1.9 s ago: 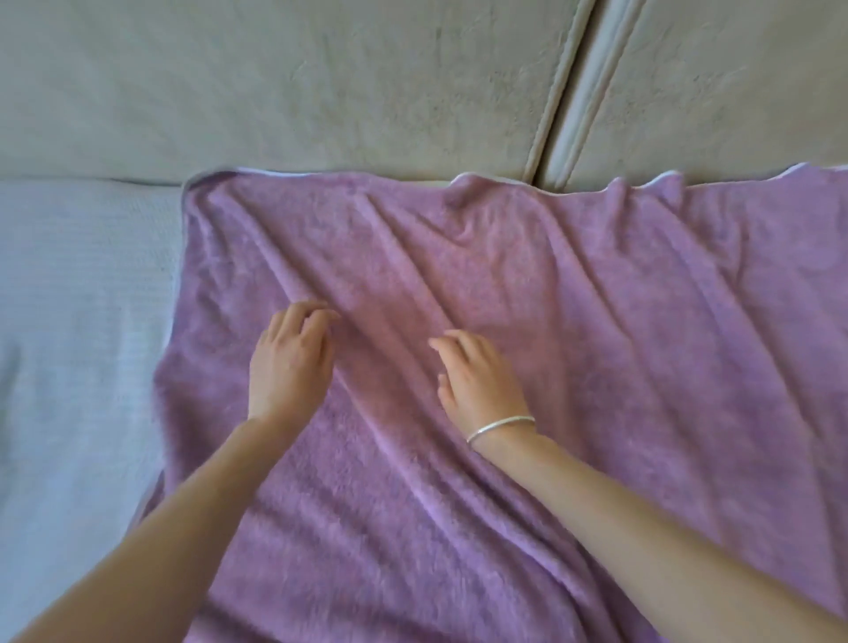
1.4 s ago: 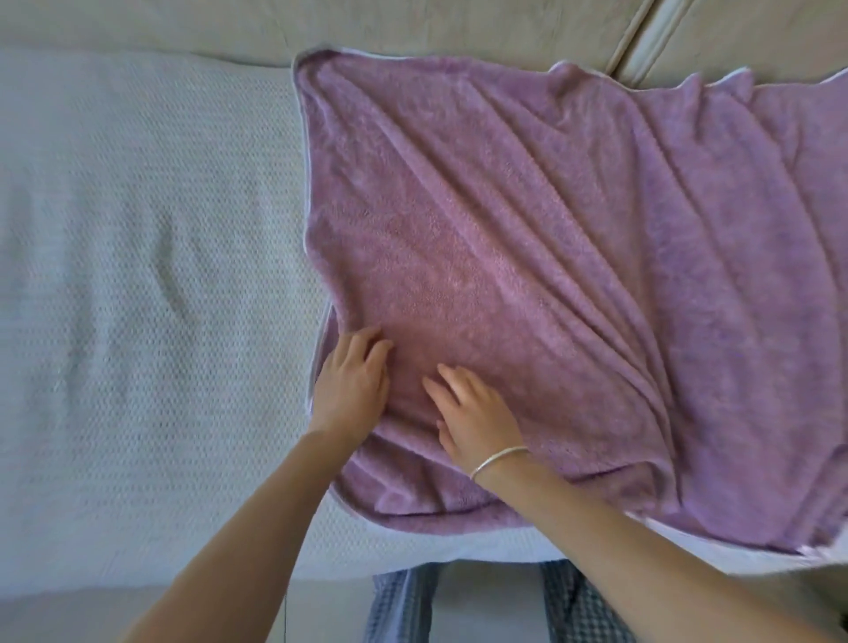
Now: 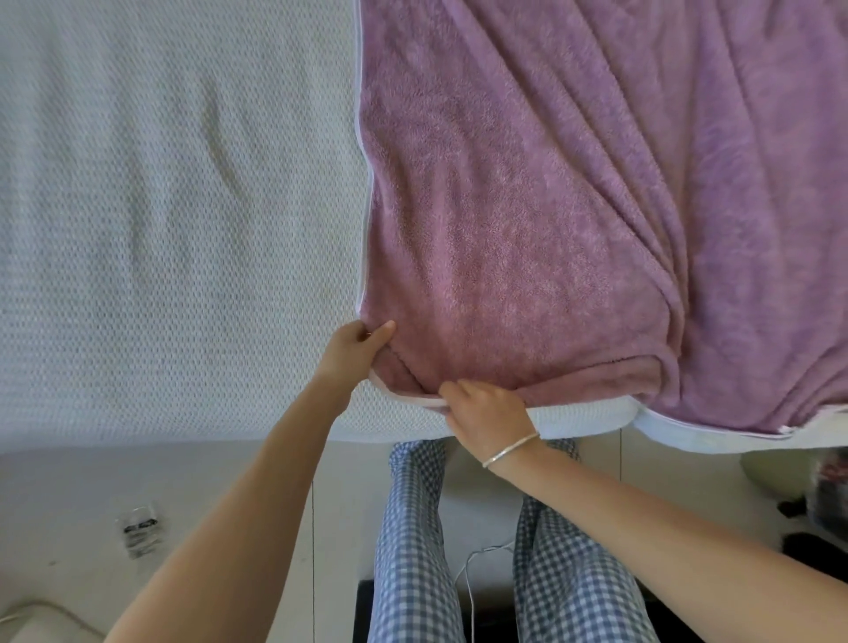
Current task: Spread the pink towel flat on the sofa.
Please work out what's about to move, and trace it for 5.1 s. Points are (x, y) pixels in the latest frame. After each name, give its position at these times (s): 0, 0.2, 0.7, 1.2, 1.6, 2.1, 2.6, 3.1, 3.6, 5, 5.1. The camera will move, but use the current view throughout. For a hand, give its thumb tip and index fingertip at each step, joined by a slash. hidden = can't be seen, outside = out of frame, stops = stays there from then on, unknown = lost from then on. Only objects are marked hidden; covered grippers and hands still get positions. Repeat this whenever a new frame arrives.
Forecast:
pink towel: (610, 199) (604, 200) (571, 203) (516, 185) (500, 164) (471, 174) (426, 134) (430, 120) (445, 126) (527, 204) (530, 204)
left hand: (394, 321)/(388, 332) (354, 322)/(348, 350) (271, 341)/(274, 357) (306, 258)/(308, 276) (271, 282)/(279, 299) (314, 133)/(302, 164) (284, 60)/(288, 100) (294, 68)/(297, 112) (288, 74)/(292, 117) (287, 359)/(260, 399) (281, 364)/(259, 398)
right hand: (450, 445)/(452, 425) (434, 429)/(431, 418) (373, 349)/(369, 342) (364, 195)/(339, 174) (303, 190)/(285, 176) (306, 8)/outside outside outside outside (398, 434)/(395, 413) (395, 441)/(392, 417)

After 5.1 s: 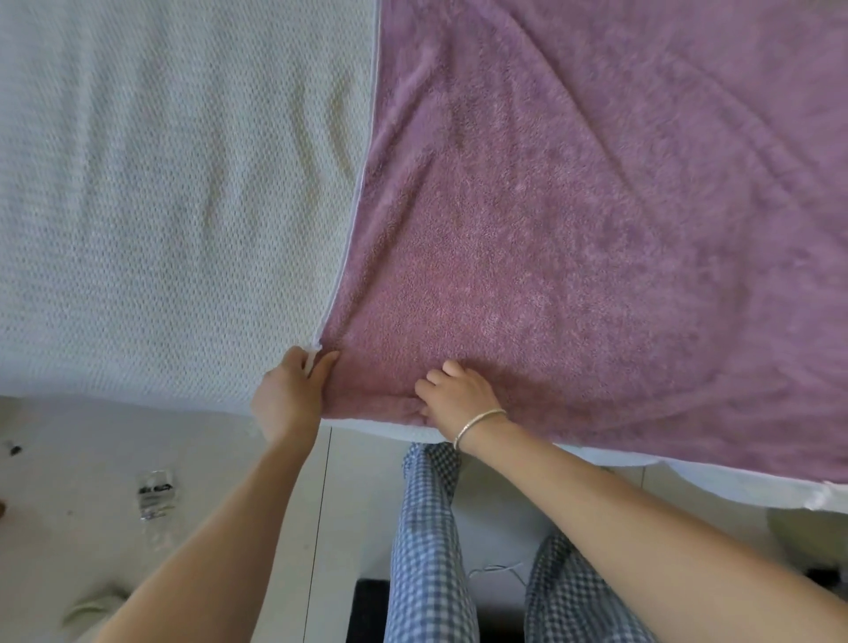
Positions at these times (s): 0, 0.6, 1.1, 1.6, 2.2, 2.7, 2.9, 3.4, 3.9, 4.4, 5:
pink towel: (603, 219) (665, 243) (680, 273) (714, 269) (743, 293) (775, 313) (806, 315) outside outside outside outside
left hand: (329, 347)/(305, 378) (552, 421)/(557, 421) (599, 431)/(591, 433) (599, 486)/(626, 450) (624, 485)/(653, 472) (700, 483)/(707, 474) (743, 480)/(743, 464) outside outside outside outside
right hand: (429, 441)/(431, 417) (581, 470)/(610, 434) (678, 450)/(664, 454) (683, 473)/(668, 475) (763, 479)/(746, 482) (788, 475)/(793, 480) outside outside outside outside outside

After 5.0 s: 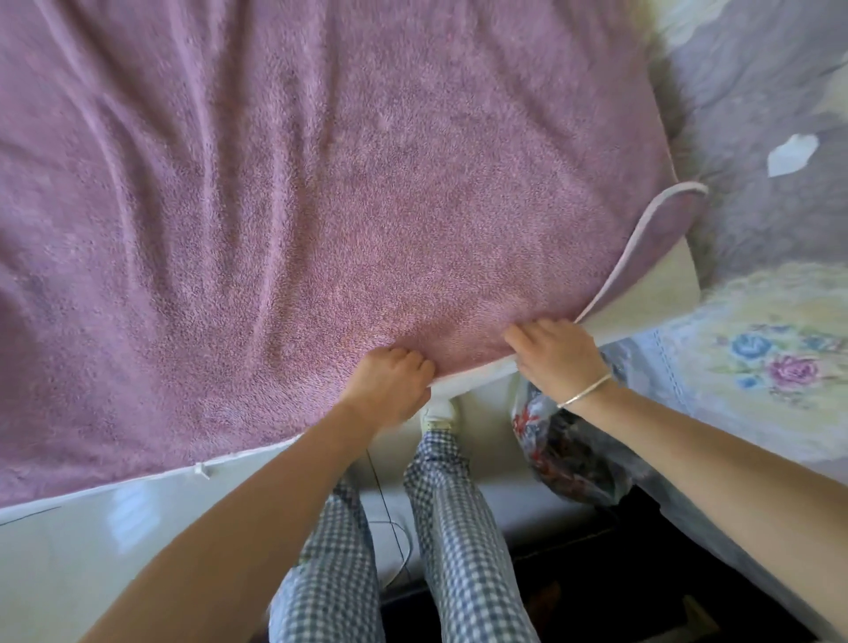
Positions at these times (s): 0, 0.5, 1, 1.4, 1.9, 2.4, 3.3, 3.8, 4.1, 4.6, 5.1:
pink towel: (318, 219) (336, 199) (335, 180) (343, 204) (391, 141) (447, 89) (383, 116) (334, 105) (244, 74) (219, 79) (287, 87)
left hand: (415, 403)/(406, 393) (470, 395)/(485, 379) (507, 353)/(509, 334) (536, 320)/(519, 293) (595, 305)/(579, 287) (655, 140)/(701, 116) (555, 153)/(573, 132) (310, 101)/(296, 72) (270, 65)/(282, 82) (291, 61)/(296, 44) (374, 80)/(364, 54)
right hand: (521, 351)/(514, 337) (651, 295)/(638, 304) (666, 262)/(664, 250) (662, 215)/(679, 195) (685, 202)/(678, 216) (707, 190)/(700, 211) (671, 151)/(674, 139) outside outside outside outside

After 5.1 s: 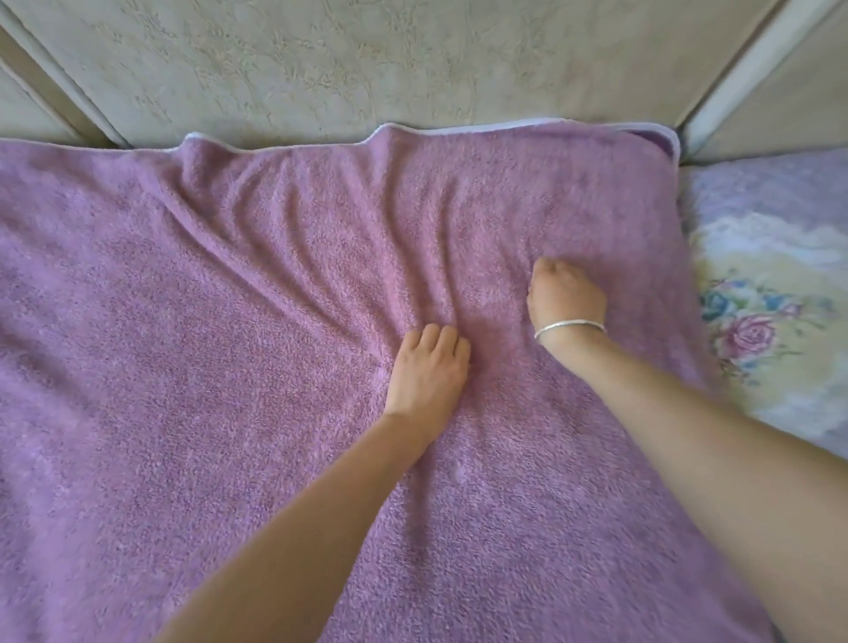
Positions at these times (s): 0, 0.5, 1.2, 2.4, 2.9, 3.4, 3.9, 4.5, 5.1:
pink towel: (358, 378) (396, 406) (461, 428) (573, 471) (624, 458) (561, 439) (510, 391) (493, 321) (484, 303)
left hand: (447, 388)/(445, 372) (545, 402)/(514, 403) (640, 476)/(601, 476) (755, 557)/(765, 538) (772, 570)/(775, 562) (704, 624)/(713, 601) (670, 364)/(648, 359) (505, 142)/(500, 133) (496, 130)/(492, 130)
right hand: (549, 274)/(550, 266) (619, 313)/(636, 306) (685, 384)/(689, 383) (764, 642)/(750, 634) outside outside/(791, 625) (731, 369)/(710, 357) (646, 142)/(639, 132) (677, 129)/(666, 126)

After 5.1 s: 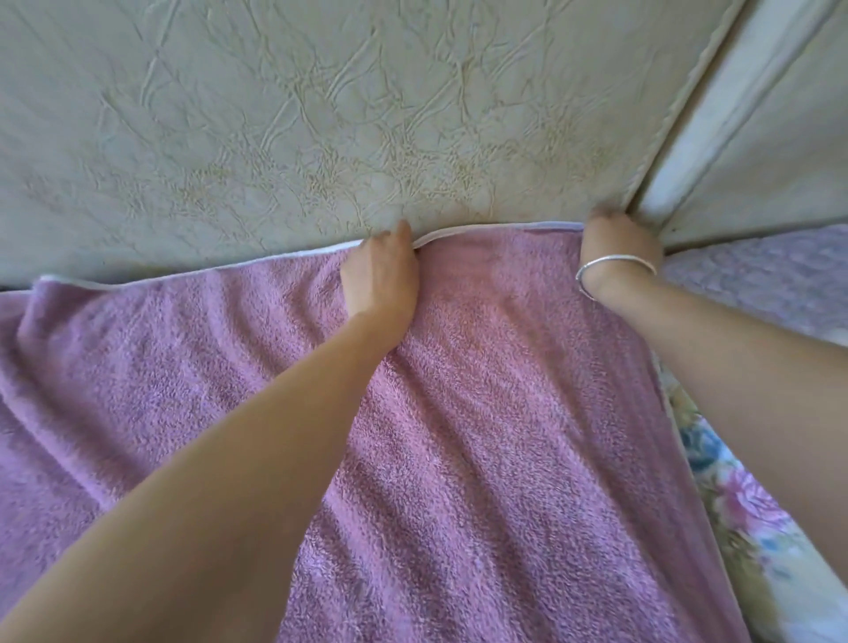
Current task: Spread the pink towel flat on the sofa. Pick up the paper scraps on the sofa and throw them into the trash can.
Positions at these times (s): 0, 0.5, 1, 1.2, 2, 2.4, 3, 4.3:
pink towel: (411, 437) (432, 434) (431, 463) (361, 465) outside outside stops
left hand: (392, 241)/(393, 239) (477, 253)/(468, 237) (492, 283)/(468, 276) (556, 453)/(550, 408) outside unknown
right hand: (618, 221)/(609, 214) (653, 228)/(665, 216) (612, 313)/(611, 293) (664, 484)/(657, 428) outside unknown

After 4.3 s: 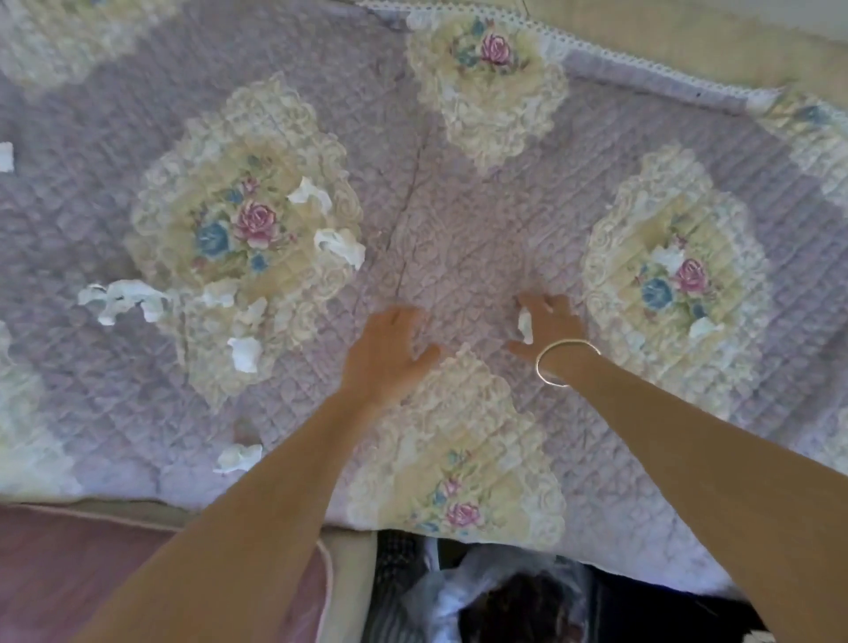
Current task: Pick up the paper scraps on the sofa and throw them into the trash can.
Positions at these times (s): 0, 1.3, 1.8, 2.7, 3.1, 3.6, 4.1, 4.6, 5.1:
long twisted paper scrap: (125, 300) (126, 297) (127, 295) (80, 300) (129, 309) (369, 392) (534, 586) (539, 618) (540, 642)
small crumpled paper scrap: (219, 293) (218, 298) (220, 316) (218, 313) (268, 345) (454, 433) outside outside outside
left hand: (436, 338)/(422, 304) (130, 304)/(101, 295) (180, 286)/(150, 282) (67, 302)/(56, 290) (111, 308)/(105, 312) (360, 388)/(357, 405) (564, 606)/(530, 552) (546, 620)/(536, 635) outside/(536, 594)
right hand: (514, 338)/(525, 294) (237, 346)/(233, 316) (239, 306)/(225, 284) (218, 310)/(215, 289) (253, 343)/(265, 335) (430, 428)/(448, 427) outside outside/(560, 628) outside/(594, 636)

